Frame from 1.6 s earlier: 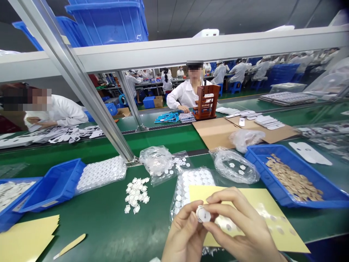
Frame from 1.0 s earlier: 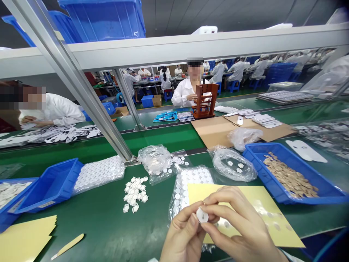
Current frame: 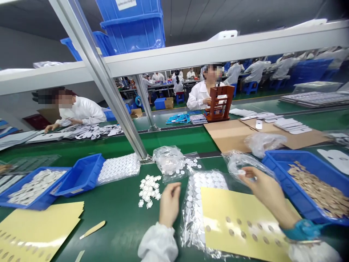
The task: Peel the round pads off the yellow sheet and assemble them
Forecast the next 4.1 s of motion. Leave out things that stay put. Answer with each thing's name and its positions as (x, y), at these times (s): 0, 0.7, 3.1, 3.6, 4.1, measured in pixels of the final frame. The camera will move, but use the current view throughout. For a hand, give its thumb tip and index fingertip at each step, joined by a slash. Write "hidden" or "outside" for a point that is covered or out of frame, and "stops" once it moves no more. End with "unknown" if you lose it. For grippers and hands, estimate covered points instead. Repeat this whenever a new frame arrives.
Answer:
white round plastic part: (242, 172) (249, 165) stops
white round plastic part: hidden (169, 179) hidden (209, 209) (210, 211)
left hand: (182, 185)/(183, 184) (172, 180)/(171, 181) unknown
right hand: (239, 175)/(241, 173) (217, 224)/(216, 225) (224, 201)/(224, 206) (211, 205)/(212, 212) (211, 206)/(212, 211)

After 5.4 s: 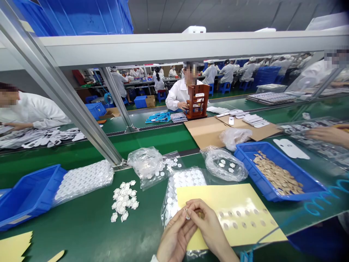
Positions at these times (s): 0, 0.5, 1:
white round plastic part: (188, 214) (192, 219) (193, 226)
left hand: (187, 211)/(190, 205) (190, 219)/(194, 217) unknown
right hand: (188, 208)/(189, 214) (186, 223)/(180, 216) (194, 218)/(184, 220)

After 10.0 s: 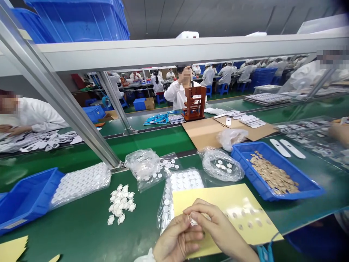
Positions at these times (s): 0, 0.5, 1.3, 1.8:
white round plastic part: (193, 220) (191, 218) (184, 213) (185, 215)
left hand: (193, 214)/(195, 220) (192, 218)/(191, 210) (183, 213)/(184, 208) (185, 214)/(187, 208)
right hand: (192, 212)/(184, 217) (200, 208)/(196, 208) (201, 213)/(203, 218) (188, 210)/(190, 215)

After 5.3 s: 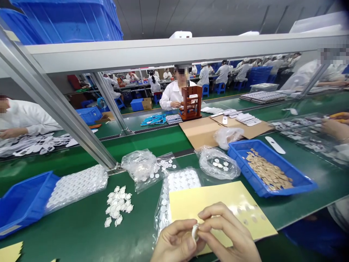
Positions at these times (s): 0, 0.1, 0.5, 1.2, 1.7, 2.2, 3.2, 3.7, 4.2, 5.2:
white round plastic part: (195, 232) (196, 232) (197, 233) (183, 206) (183, 208) (173, 197) (191, 227) (192, 229) (190, 220) hidden
white round cap: hidden hidden hidden hidden hidden (176, 229) (192, 229) (193, 230) (191, 221) hidden
right hand: (202, 229)/(202, 236) (202, 228)/(202, 235) (203, 230)/(204, 240) (218, 175)/(215, 175) (178, 179)/(181, 178) (176, 216)/(177, 221) (196, 231)/(194, 230) (196, 230)/(194, 229) (196, 221)/(191, 217) (205, 178)/(207, 171)

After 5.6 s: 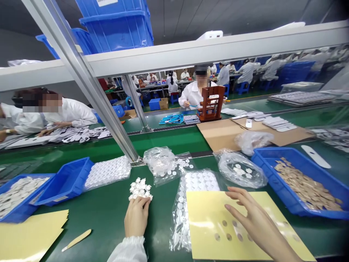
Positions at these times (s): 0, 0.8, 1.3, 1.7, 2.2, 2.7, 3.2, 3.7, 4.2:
white round plastic part: (149, 196) (161, 195) (207, 225) (201, 217) (202, 216) (202, 217) stops
left hand: (149, 200)/(151, 201) (160, 197)/(162, 198) (206, 219)/(208, 227) (202, 216)/(202, 209) (200, 215)/(201, 211) (200, 215)/(202, 210) (201, 216)/(203, 211) stops
right hand: (227, 204)/(225, 198) (214, 214)/(210, 208) (206, 216)/(207, 225) (218, 231)/(218, 234) (218, 233)/(220, 236) (215, 218)/(216, 223) (215, 220)/(218, 226) (206, 215)/(208, 221) (205, 214)/(207, 220)

